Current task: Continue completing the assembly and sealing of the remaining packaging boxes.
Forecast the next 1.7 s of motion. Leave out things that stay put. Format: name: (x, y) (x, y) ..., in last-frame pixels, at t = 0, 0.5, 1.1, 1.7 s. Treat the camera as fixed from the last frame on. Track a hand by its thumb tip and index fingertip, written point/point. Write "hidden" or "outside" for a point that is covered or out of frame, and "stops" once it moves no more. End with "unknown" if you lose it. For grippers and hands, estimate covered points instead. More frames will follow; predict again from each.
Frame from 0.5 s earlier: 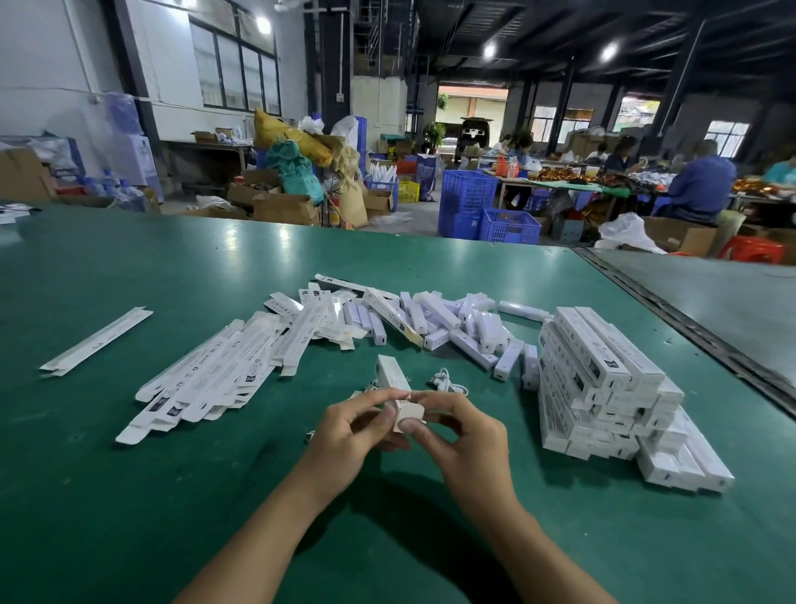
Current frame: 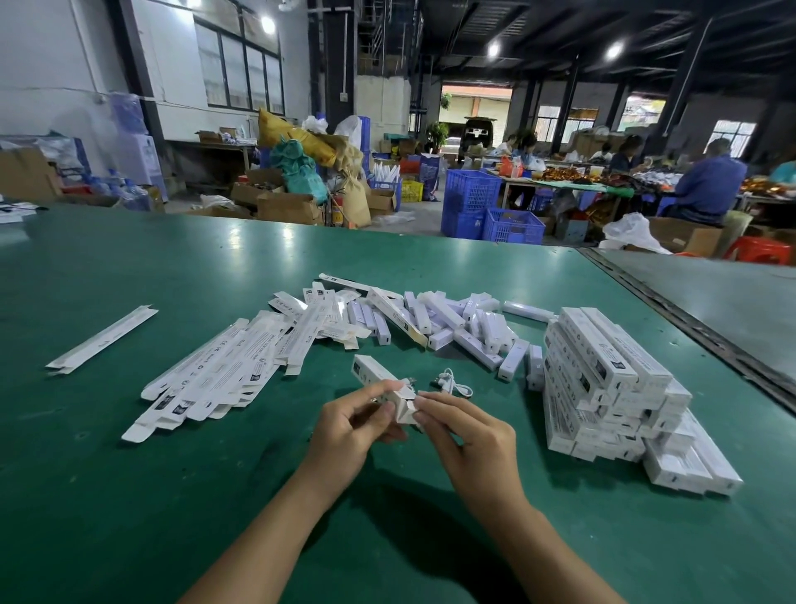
long white packaging box: (383, 384) (380, 382) (405, 378) (493, 395)
left hand: (395, 406)/(408, 385) (394, 414)/(407, 394) (418, 415)/(424, 396) (384, 414)/(397, 410)
right hand: (425, 414)/(420, 402) (420, 418)/(416, 418) (409, 424)/(412, 414) (500, 410)/(515, 424)

